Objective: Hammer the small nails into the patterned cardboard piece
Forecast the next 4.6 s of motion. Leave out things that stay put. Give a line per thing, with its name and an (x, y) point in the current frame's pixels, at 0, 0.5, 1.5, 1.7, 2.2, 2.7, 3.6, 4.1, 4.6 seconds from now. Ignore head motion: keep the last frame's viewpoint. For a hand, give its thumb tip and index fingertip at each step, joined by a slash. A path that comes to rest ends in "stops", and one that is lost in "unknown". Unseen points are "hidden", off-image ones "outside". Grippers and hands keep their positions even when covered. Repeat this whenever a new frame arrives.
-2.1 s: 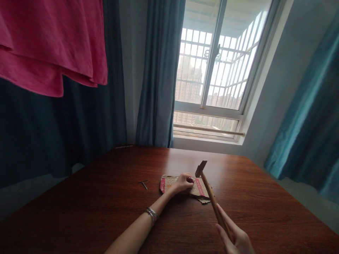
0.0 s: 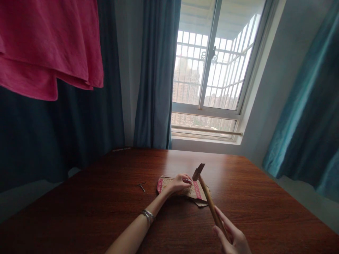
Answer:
wooden-handled hammer: (210, 202) (209, 202) (208, 198) (207, 201) (208, 200) (216, 200) (231, 204) stops
left hand: (190, 185)/(192, 185) (190, 186)/(192, 186) (191, 187)/(192, 186) (190, 187)/(192, 186) (191, 187)/(191, 186) (190, 187)/(193, 185) (186, 172)/(190, 175) stops
right hand: (217, 226)/(214, 208) (215, 226)/(212, 209) (214, 222)/(211, 204) (213, 223)/(209, 206) (214, 223)/(211, 205) (222, 219)/(221, 204) (232, 215)/(235, 204) (233, 213)/(232, 209) (230, 214)/(233, 207)

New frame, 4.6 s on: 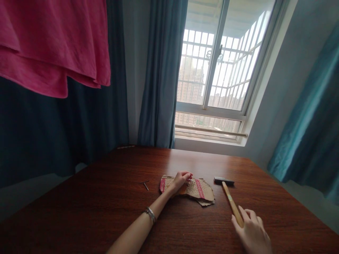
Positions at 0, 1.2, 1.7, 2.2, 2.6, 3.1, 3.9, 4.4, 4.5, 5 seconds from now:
small metal nail: (146, 182) (146, 182) hidden hidden hidden (170, 172) (188, 179) (199, 181) (197, 182) (195, 184)
left hand: (190, 174)/(193, 176) (162, 171)/(162, 172) (146, 183)/(147, 183) (148, 181)/(148, 184) (155, 175)/(155, 178) (171, 170)/(171, 171) (189, 178)/(190, 179) (192, 175)/(194, 168) (195, 178)/(196, 170) (194, 187)/(196, 176)
right hand: (235, 217)/(237, 209) (205, 186)/(207, 182) (206, 188)/(208, 183) (205, 188)/(208, 184) (205, 186)/(207, 183) (205, 180)/(205, 176) (189, 181)/(188, 178) (201, 180)/(200, 176) (199, 181)/(198, 178) (197, 182)/(196, 178)

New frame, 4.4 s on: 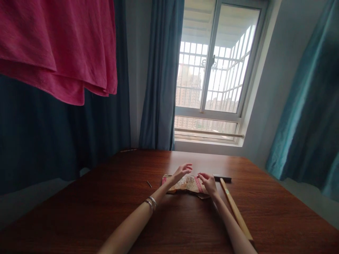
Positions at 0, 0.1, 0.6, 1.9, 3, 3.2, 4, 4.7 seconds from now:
wooden-handled hammer: (233, 205) (233, 205) (233, 205) (233, 205) (233, 205) (233, 204) (226, 191) (214, 190)
left hand: (191, 171)/(192, 164) (193, 173)/(194, 167) (193, 181)/(195, 172) (195, 180)/(196, 179) (193, 180)/(195, 180) stops
right hand: (199, 175)/(198, 173) (198, 176)/(197, 174) (196, 178)/(195, 175) (194, 181)/(193, 179) (234, 210)/(237, 208) (232, 210)/(236, 212) (227, 197)/(223, 190) (218, 195)/(214, 187)

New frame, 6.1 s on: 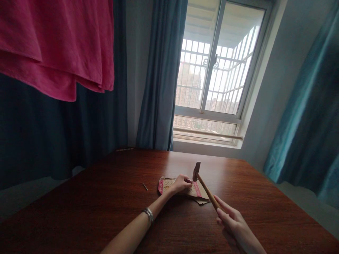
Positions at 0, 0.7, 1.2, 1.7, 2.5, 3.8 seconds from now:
left hand: (191, 185)/(192, 186) (191, 185)/(192, 186) (191, 186)/(192, 186) (191, 185)/(193, 184) (191, 184)/(192, 185) (186, 179)/(191, 174)

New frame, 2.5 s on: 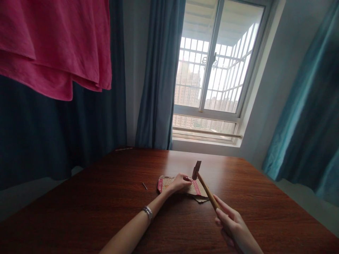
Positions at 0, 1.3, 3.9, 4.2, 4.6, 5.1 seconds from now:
wooden-handled hammer: (212, 199) (214, 197) (238, 204) stops
small metal nail: (145, 186) (145, 186) (146, 186) (166, 181) (193, 203) (199, 181)
left hand: (191, 183)/(191, 184) (186, 178)/(190, 173) (144, 185)/(145, 186) (167, 182)/(166, 184) (194, 209)/(193, 210) (187, 174)/(188, 172)
right hand: (216, 207)/(214, 196) (219, 205)/(215, 194) (246, 221)/(243, 214) (217, 210)/(212, 204) (195, 208)/(191, 204) (200, 181)/(198, 181)

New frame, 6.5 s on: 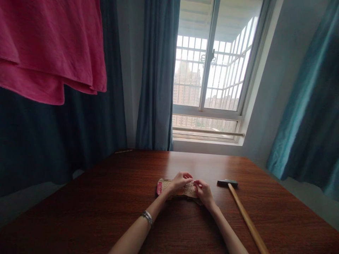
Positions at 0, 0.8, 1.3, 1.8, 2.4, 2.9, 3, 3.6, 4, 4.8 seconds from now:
right hand: (194, 183)/(193, 182) (194, 183)/(193, 183) (194, 183)/(193, 183) (194, 184)/(193, 183) (193, 184)/(193, 184) (193, 184)/(193, 184) (193, 184)/(193, 184) (193, 185)/(193, 185) (193, 184)/(192, 184) (208, 187)/(206, 184)

